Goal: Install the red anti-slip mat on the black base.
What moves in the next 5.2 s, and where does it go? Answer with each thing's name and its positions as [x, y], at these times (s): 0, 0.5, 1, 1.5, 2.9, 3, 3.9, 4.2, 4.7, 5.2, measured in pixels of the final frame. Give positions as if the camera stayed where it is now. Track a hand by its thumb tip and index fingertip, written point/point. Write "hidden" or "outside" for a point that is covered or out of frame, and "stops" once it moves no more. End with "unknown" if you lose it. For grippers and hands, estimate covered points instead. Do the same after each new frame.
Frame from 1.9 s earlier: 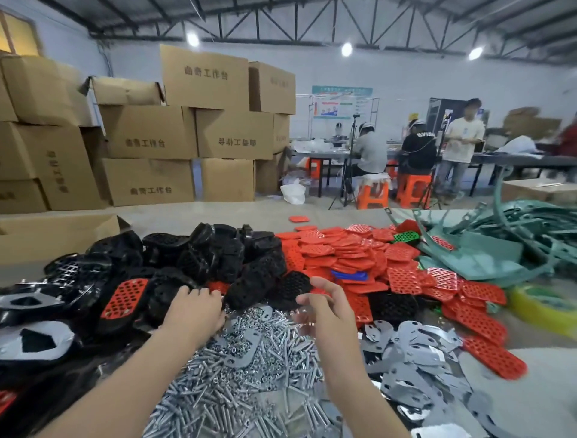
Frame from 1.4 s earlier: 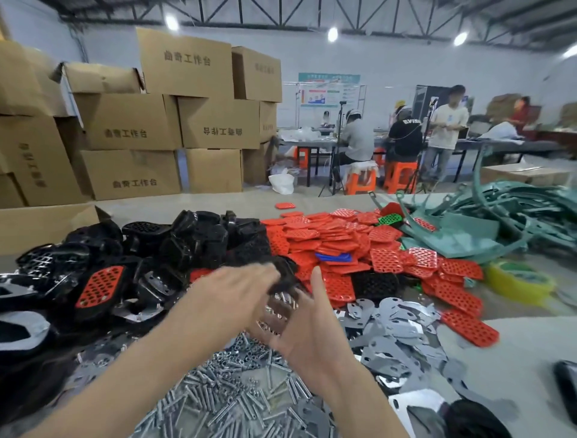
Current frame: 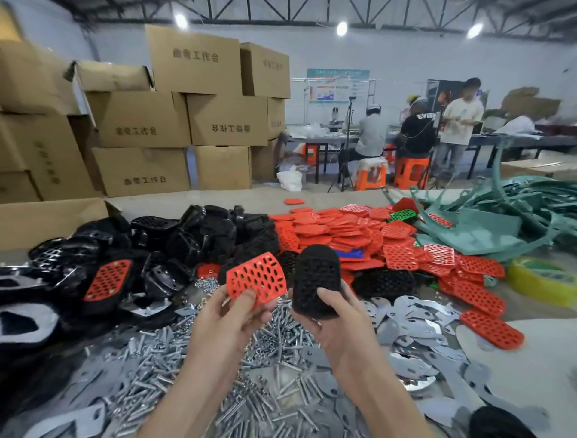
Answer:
black plastic base: [317, 281] [301, 285] [305, 284] [300, 287] [274, 295] [274, 295] [269, 308] [269, 309] [276, 310] [287, 295]
red perforated anti-slip mat: [256, 279] [261, 285] [235, 286] [238, 283] [275, 310] [274, 311] [271, 323] [271, 324] [277, 325] [286, 303]
left hand: [252, 293]/[254, 285] [254, 293]/[256, 286] [223, 288]/[234, 285] [236, 294]/[239, 286] [273, 303]/[265, 284] [272, 301]/[265, 283] [253, 292]/[264, 299] [254, 293]/[267, 296] [260, 299]/[272, 297] [272, 305]/[278, 301]
right hand: [312, 293]/[309, 275] [301, 293]/[293, 277] [331, 274]/[297, 271] [327, 275]/[293, 276] [294, 290]/[275, 285] [290, 292]/[276, 283] [285, 294]/[266, 296] [281, 290]/[265, 295] [283, 296]/[269, 299] [297, 291]/[284, 283]

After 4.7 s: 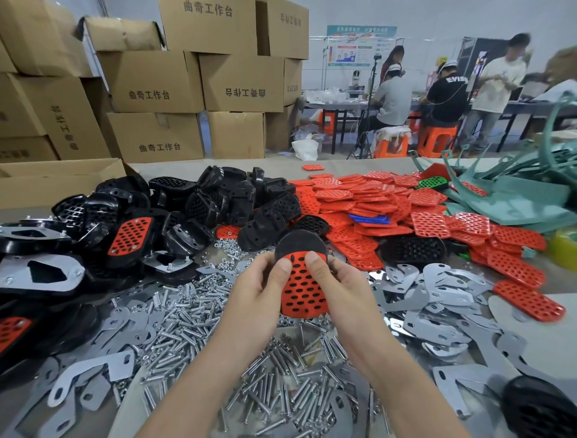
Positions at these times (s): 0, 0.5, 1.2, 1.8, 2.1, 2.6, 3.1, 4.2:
black plastic base: [302, 270] [313, 255] [299, 246] [307, 246] [316, 250] [354, 252] [347, 255] [312, 271]
red perforated anti-slip mat: [303, 284] [312, 263] [297, 251] [305, 250] [310, 255] [349, 254] [341, 257] [307, 285]
left hand: [286, 258]/[298, 257] [298, 265]/[303, 261] [277, 252]/[284, 245] [293, 264]/[293, 236] [285, 261]/[284, 234] [319, 315]/[310, 289] [300, 288]/[302, 292] [290, 267]/[293, 266]
right hand: [311, 255]/[294, 259] [324, 251]/[309, 243] [296, 269]/[298, 246] [309, 258]/[303, 251] [325, 252]/[314, 245] [351, 240]/[347, 238] [351, 243]/[340, 241] [305, 260]/[306, 264]

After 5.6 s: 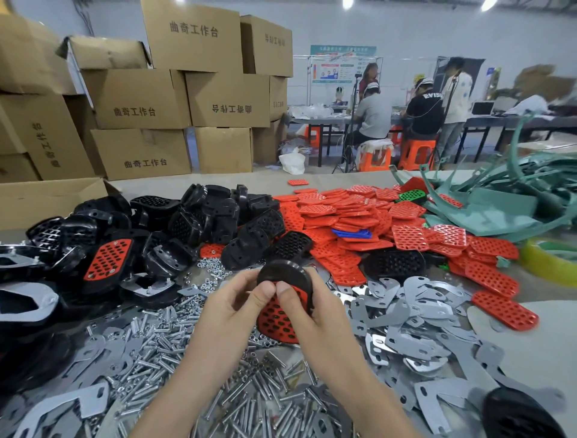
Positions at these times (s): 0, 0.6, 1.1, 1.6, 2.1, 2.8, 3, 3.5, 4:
black plastic base: [285, 298] [329, 277] [346, 266] [324, 272] [304, 275] [296, 275] [296, 276] [296, 276] [291, 272]
red perforated anti-slip mat: [281, 312] [321, 277] [343, 256] [323, 263] [303, 266] [295, 270] [294, 270] [293, 270] [289, 263]
left hand: [272, 285]/[281, 274] [258, 288]/[266, 275] [301, 325]/[304, 310] [273, 290]/[282, 284] [282, 293]/[285, 289] [282, 301]/[284, 300] [278, 296]/[278, 296] [278, 298]/[280, 295] [275, 286]/[270, 274]
right hand: [280, 281]/[274, 276] [334, 260]/[337, 262] [352, 266]/[347, 263] [328, 278]/[319, 259] [310, 286]/[301, 258] [298, 293]/[299, 262] [296, 293]/[299, 263] [290, 295]/[297, 265] [295, 288]/[296, 256]

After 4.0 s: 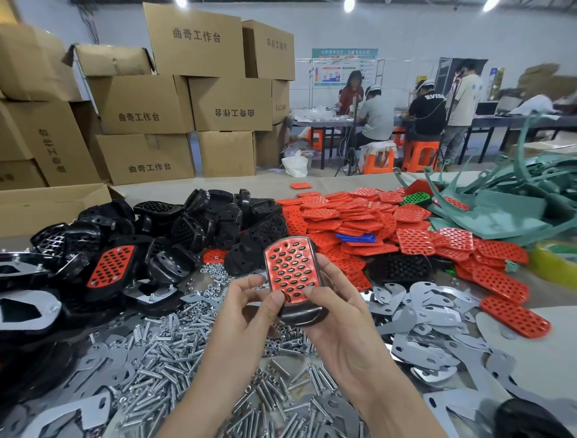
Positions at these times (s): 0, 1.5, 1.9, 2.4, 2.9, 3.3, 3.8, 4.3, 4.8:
black plastic base: [295, 279] [325, 281] [321, 281] [315, 286] [322, 281] [289, 314] [278, 328] [280, 328] [286, 316]
red perforated anti-slip mat: [292, 270] hidden hidden hidden hidden [284, 307] [277, 322] [285, 323] [293, 309]
silver screw: hidden hidden [307, 285] [301, 300] [305, 303] hidden hidden hidden hidden
silver screw: hidden hidden hidden hidden hidden [271, 296] [275, 319] hidden hidden
left hand: [279, 294]/[274, 281] [267, 311]/[270, 294] [284, 321]/[288, 306] [284, 323]/[287, 317] [278, 314]/[285, 305] [259, 294]/[277, 293] [236, 332]/[274, 320] [275, 308]/[282, 302] [280, 309]/[292, 309]
right hand: [299, 295]/[299, 262] [329, 277]/[319, 271] [313, 289]/[310, 274] [308, 298]/[307, 287] [314, 287]/[313, 277] [311, 342]/[275, 293] [291, 335]/[274, 315] [287, 326]/[268, 306] [301, 325]/[270, 292]

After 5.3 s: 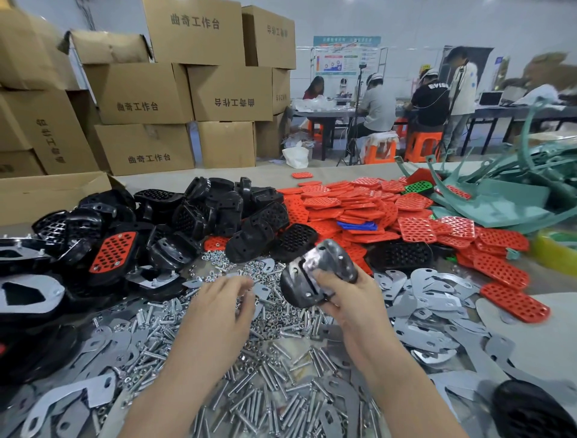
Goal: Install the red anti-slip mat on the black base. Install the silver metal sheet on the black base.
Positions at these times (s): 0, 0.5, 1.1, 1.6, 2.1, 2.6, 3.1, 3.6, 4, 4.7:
black plastic base: [318, 274] [325, 268] [327, 268] [325, 268] [324, 269] [372, 246] [458, 228] [380, 246] [329, 272] [311, 278]
silver angled metal sheet: hidden hidden hidden hidden hidden hidden [402, 312] [297, 271] [292, 279] [311, 291]
silver angled metal sheet: [260, 294] [260, 294] [260, 294] [260, 295] [237, 274] [241, 288] [246, 303] hidden hidden hidden
silver screw: [308, 294] [315, 282] [316, 282] [315, 283] [316, 285] [360, 258] [438, 237] [363, 259] hidden hidden
left hand: [254, 288]/[256, 274] [272, 310]/[274, 299] [274, 304]/[279, 299] [259, 303]/[261, 277] [219, 273]/[227, 262] [303, 299]/[306, 276] [397, 334]/[402, 315] [286, 277]/[292, 280] [270, 286]/[271, 264] [288, 293]/[282, 271]
right hand: [310, 276]/[313, 260] [323, 267]/[321, 256] [325, 269]/[324, 255] [323, 270]/[322, 256] [322, 271]/[320, 257] [370, 249]/[374, 232] [456, 230]/[459, 211] [378, 248]/[384, 234] [327, 272]/[326, 259] [302, 272]/[306, 260]

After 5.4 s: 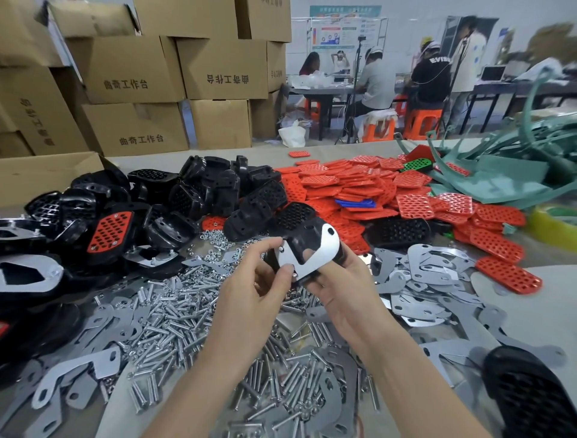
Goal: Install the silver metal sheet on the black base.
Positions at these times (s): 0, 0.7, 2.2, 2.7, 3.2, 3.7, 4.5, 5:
black plastic base: [305, 252] [295, 252] [279, 276] [285, 269] [289, 263] [293, 263] [297, 264] [293, 271]
silver angled metal sheet: [311, 263] [298, 255] [291, 273] [290, 283] [291, 280] [293, 279] [300, 276] [297, 281]
left hand: [291, 264]/[288, 242] [278, 256]/[272, 238] [287, 266]/[286, 248] [270, 260]/[271, 236] [265, 275]/[271, 243] [266, 271]/[273, 243] [142, 286]/[153, 272] [105, 338]/[106, 342]
right hand: [301, 250]/[300, 235] [316, 236]/[290, 232] [297, 248]/[271, 258] [301, 246]/[284, 243] [297, 256]/[287, 237] [297, 255]/[293, 238] [300, 259]/[298, 246] [295, 264]/[291, 255]

